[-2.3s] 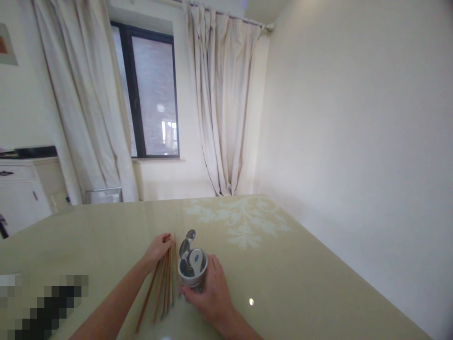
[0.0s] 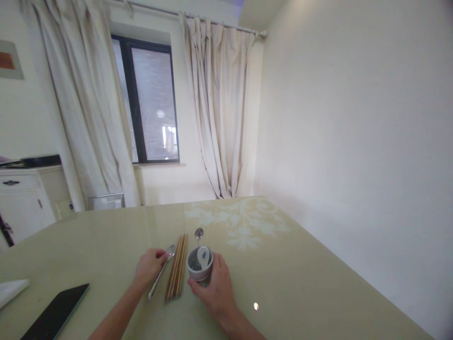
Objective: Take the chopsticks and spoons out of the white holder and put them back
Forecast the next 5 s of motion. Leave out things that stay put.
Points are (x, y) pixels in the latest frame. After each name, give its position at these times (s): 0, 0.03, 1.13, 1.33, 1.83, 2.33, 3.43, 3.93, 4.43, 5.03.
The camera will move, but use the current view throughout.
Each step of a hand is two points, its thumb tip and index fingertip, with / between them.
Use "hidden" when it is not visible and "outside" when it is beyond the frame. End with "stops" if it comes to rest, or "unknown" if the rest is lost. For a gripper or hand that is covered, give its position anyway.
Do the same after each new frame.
white utensil holder: (200, 268) (200, 268) (200, 269) (200, 269) (200, 269) (197, 272) (209, 282) stops
white ceramic soup spoon: (203, 259) (203, 259) (203, 259) (203, 259) (203, 259) (179, 236) hidden hidden (190, 263) (183, 259)
oval metal spoon with patterned handle: (161, 270) (161, 270) (154, 273) (154, 273) (154, 273) (154, 273) hidden hidden (163, 303) hidden
small round metal spoon: (199, 243) (199, 243) (151, 252) (151, 272) (154, 283) (158, 300) stops
bunch of wooden chopsticks: (177, 267) (177, 267) (177, 267) (177, 267) (177, 267) (177, 267) (178, 271) (179, 276) (183, 280) (184, 278)
left hand: (172, 253)/(167, 259) (171, 253)/(167, 258) (167, 238)/(161, 244) (164, 247)/(161, 252) (189, 237)/(191, 240) (181, 222)/(181, 225) (187, 257)/(184, 246) (190, 266)/(191, 251) (192, 276)/(195, 252) (185, 265)/(189, 251)
right hand: (194, 281)/(203, 257) (194, 281)/(203, 257) (188, 286)/(207, 249) (188, 284)/(209, 248) (192, 278)/(210, 244) (191, 274)/(201, 249) (203, 289)/(212, 260) (202, 286)/(216, 256) (199, 290)/(215, 255) (197, 286)/(216, 258)

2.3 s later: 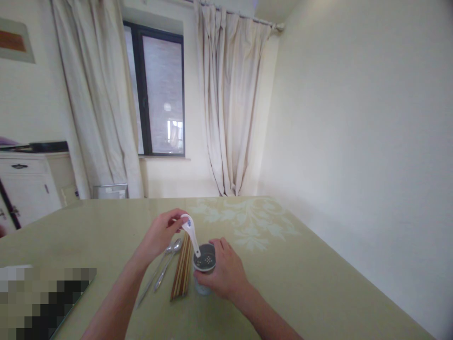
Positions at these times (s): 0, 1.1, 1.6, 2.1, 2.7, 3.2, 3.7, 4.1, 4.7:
white utensil holder: (205, 270) (218, 282) (222, 282) stops
white ceramic soup spoon: (191, 232) hidden hidden (196, 261) (190, 255) (169, 264) stops
oval metal spoon with patterned handle: (168, 263) hidden hidden (168, 298) hidden hidden (179, 282) (179, 282) hidden
wooden chopstick: hidden hidden hidden hidden hidden hidden (194, 239) (241, 223) (227, 248)
bunch of wooden chopsticks: (182, 268) (183, 267) (185, 273) (190, 278) (193, 276) (195, 275) (201, 268) stops
left hand: (190, 217)/(189, 221) (192, 252)/(188, 241) (196, 263)/(196, 247) (197, 273)/(200, 248) (190, 261)/(194, 247) (205, 259)/(202, 263) (204, 224)/(201, 231) (204, 224)/(202, 233) (203, 253)/(201, 254)
right hand: (199, 272)/(208, 247) (211, 289)/(220, 259) (210, 286)/(225, 255) (207, 290)/(223, 253) (206, 286)/(225, 257) (224, 242)/(228, 234) (229, 216)/(225, 220) (246, 207)/(245, 217) (226, 234)/(225, 234)

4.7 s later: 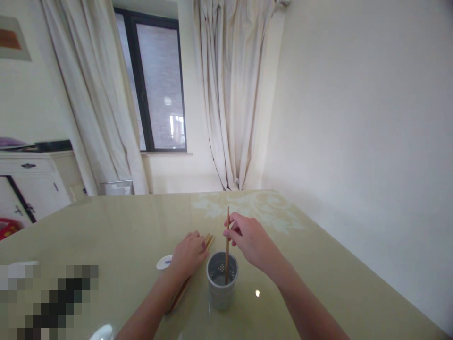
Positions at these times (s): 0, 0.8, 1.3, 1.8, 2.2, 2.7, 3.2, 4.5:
wooden chopstick: hidden (198, 261) (230, 226) (228, 244) (226, 246) hidden hidden hidden
wooden chopstick: hidden hidden hidden hidden hidden (192, 243) (231, 221) hidden
left hand: (205, 249)/(203, 250) (206, 239)/(202, 248) (211, 220)/(210, 232) (200, 253)/(202, 253) (200, 257)/(200, 257) (206, 218)/(205, 219) (210, 225)/(211, 235) (199, 221)/(199, 228)
right hand: (226, 231)/(225, 231) (223, 233)/(224, 230) (239, 205)/(235, 216) (226, 229)/(230, 242) (224, 232)/(228, 243) (226, 211)/(224, 225) (246, 198)/(240, 202) (227, 210)/(222, 220)

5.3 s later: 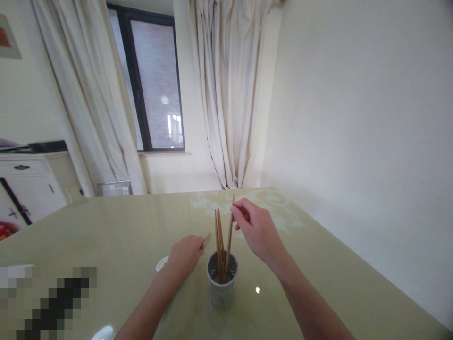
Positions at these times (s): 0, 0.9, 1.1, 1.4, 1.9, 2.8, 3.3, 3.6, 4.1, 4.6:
small round metal spoon: (163, 298) (163, 298) (163, 298) (163, 298) (163, 298) (163, 298) (163, 298) (163, 298) (163, 296) (167, 287)
wooden chopstick: hidden (201, 262) (190, 237) (214, 244) (222, 235) hidden hidden hidden hidden hidden
wooden chopstick: hidden (193, 258) (193, 258) (193, 258) (193, 258) (195, 250) (224, 231) (231, 234) (229, 243) hidden
left hand: (199, 248)/(201, 252) (201, 237)/(200, 246) (204, 217)/(203, 223) (224, 225)/(221, 229) (194, 242)/(194, 246) (196, 229)/(194, 235) (218, 223)/(215, 233) (185, 241)/(187, 243) (182, 250)/(185, 249) (185, 242)/(185, 246)
right hand: (232, 208)/(231, 214) (230, 213)/(231, 226) (227, 210)/(224, 222) (224, 211)/(222, 218) (226, 216)/(224, 216) (219, 221)/(221, 231) (227, 209)/(224, 214) (231, 216)/(229, 226) (227, 226)/(231, 237) (229, 224)/(238, 235)

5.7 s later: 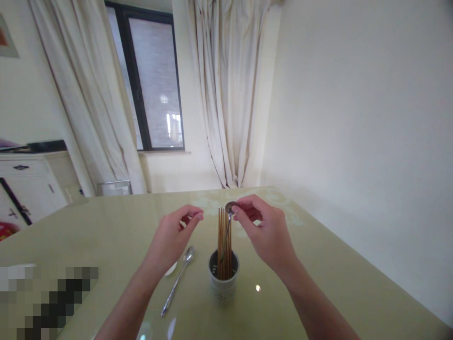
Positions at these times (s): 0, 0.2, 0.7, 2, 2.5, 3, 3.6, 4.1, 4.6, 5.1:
white ceramic soup spoon: (171, 269) (171, 269) hidden (231, 234) (226, 253) (229, 267) stops
oval metal spoon with patterned handle: (178, 279) (178, 279) (178, 279) (178, 279) (177, 272) (177, 271) (208, 250) (219, 255) (279, 236) (279, 236)
small round metal spoon: (228, 233) (220, 240) (217, 248) (214, 245) stops
left hand: (202, 214)/(203, 217) (186, 233)/(188, 229) (176, 244)/(181, 242) (216, 236)/(222, 236) (189, 259)/(191, 253) (188, 255)/(188, 246) (218, 229)/(210, 223) (207, 215)/(200, 207) (205, 212)/(201, 213) (204, 258)/(209, 253)
right hand: (233, 208)/(232, 210) (225, 218)/(223, 220) (218, 233)/(219, 234) (229, 207)/(229, 215) (225, 236)/(229, 240) (227, 244)/(234, 252) (224, 217)/(220, 220) (219, 232)/(218, 240) (236, 225)/(236, 235) (209, 287)/(230, 243)

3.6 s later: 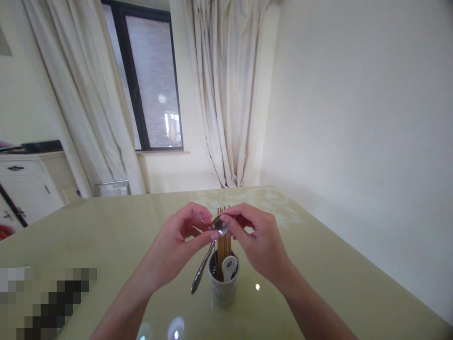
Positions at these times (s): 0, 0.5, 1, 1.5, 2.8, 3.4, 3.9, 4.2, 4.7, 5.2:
white utensil holder: (224, 280) (224, 280) (224, 280) (223, 279) (273, 245) (273, 245) (268, 238) (255, 243) (192, 271) (200, 279)
oval metal spoon with patterned handle: (209, 252) (219, 256) (281, 237) stops
left hand: (218, 230)/(210, 223) (207, 215)/(200, 208) (205, 212)/(200, 213) (204, 258)/(209, 254) (208, 255)/(206, 269) (210, 259)/(202, 279) (206, 258)/(194, 275) (209, 259)/(198, 276) (177, 244)/(182, 237) unknown
right hand: (225, 217)/(220, 220) (219, 232)/(218, 240) (237, 225)/(236, 235) (210, 288)/(230, 243) (251, 239)/(253, 228) (243, 251)/(242, 237) (260, 233)/(278, 219) (246, 239)/(258, 224) (183, 282)/(198, 244) (199, 287)/(205, 252)

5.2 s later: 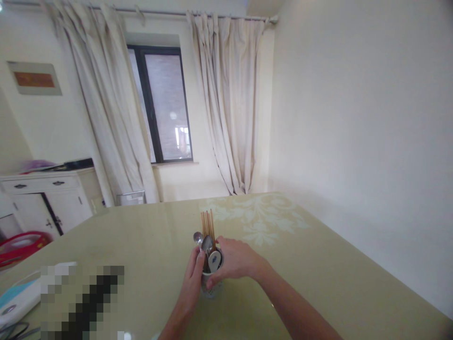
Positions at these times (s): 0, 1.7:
bunch of wooden chopsticks: (209, 230) (235, 211)
right hand: (210, 283)/(214, 253) (234, 196)/(232, 205)

